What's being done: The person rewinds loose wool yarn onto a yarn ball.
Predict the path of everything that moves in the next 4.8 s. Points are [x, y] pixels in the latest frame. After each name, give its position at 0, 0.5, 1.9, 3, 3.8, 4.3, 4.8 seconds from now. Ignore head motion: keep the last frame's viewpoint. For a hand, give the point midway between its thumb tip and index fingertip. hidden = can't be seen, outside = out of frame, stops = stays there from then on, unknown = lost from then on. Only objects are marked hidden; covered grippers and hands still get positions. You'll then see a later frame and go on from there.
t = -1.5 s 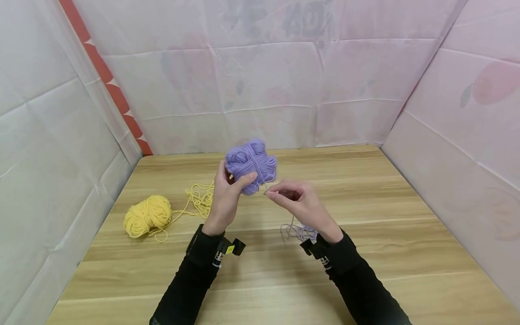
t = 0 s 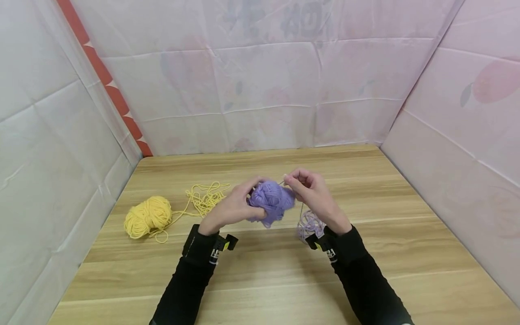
purple yarn ball: [271, 201] [258, 181] [274, 203] [251, 169] [269, 200] [267, 197] [255, 175]
left hand: [277, 201] [266, 176] [278, 199] [253, 167] [272, 196] [274, 196] [259, 172]
right hand: [294, 183] [286, 190] [291, 190] [275, 203] [296, 203] [299, 190] [283, 201]

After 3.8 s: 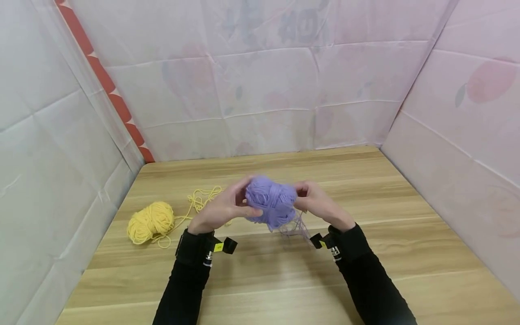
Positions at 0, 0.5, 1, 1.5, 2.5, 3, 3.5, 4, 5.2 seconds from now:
purple yarn ball: [271, 202] [268, 200] [256, 178] [254, 172] [267, 206] [260, 190] [253, 175] [261, 180] [261, 198]
left hand: [273, 198] [275, 198] [260, 175] [255, 168] [273, 202] [266, 186] [253, 170] [258, 169] [271, 191]
right hand: [297, 204] [300, 192] [284, 203] [278, 207] [293, 196] [284, 198] [274, 208] [281, 207] [285, 191]

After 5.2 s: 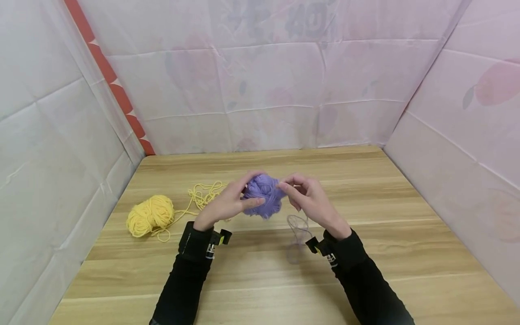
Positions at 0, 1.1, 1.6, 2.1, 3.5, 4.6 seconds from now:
purple yarn ball: [263, 195] [262, 183] [267, 206] [262, 203] [263, 191] [262, 197]
left hand: [274, 189] [261, 173] [273, 200] [271, 197] [265, 182] [270, 191]
right hand: [288, 190] [285, 207] [291, 201] [289, 190] [290, 205] [287, 197]

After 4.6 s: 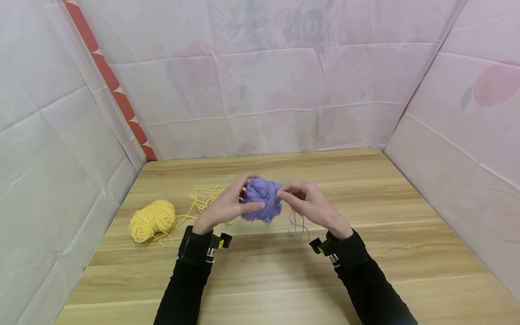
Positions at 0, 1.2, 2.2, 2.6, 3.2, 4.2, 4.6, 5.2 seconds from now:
purple yarn ball: [262, 200] [263, 187] [263, 209] [255, 190] [241, 168] [266, 214] [260, 198] [254, 176]
left hand: [271, 193] [264, 178] [275, 204] [261, 182] [237, 165] [277, 204] [268, 188] [252, 169]
right hand: [287, 199] [288, 209] [294, 195] [287, 202] [278, 217] [294, 198] [291, 194] [278, 207]

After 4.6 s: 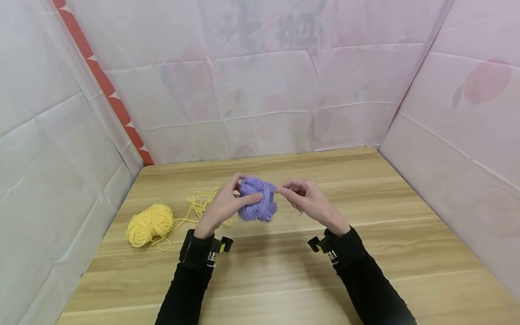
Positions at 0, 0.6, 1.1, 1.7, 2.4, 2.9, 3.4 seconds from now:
purple yarn ball: [257, 199] [250, 178] [262, 199] [267, 208] [264, 185] [310, 170] [334, 186]
left hand: [264, 189] [248, 171] [266, 187] [275, 198] [264, 176] [239, 175] [186, 182]
right hand: [287, 194] [275, 208] [290, 202] [291, 189] [282, 175] [326, 163] [351, 180]

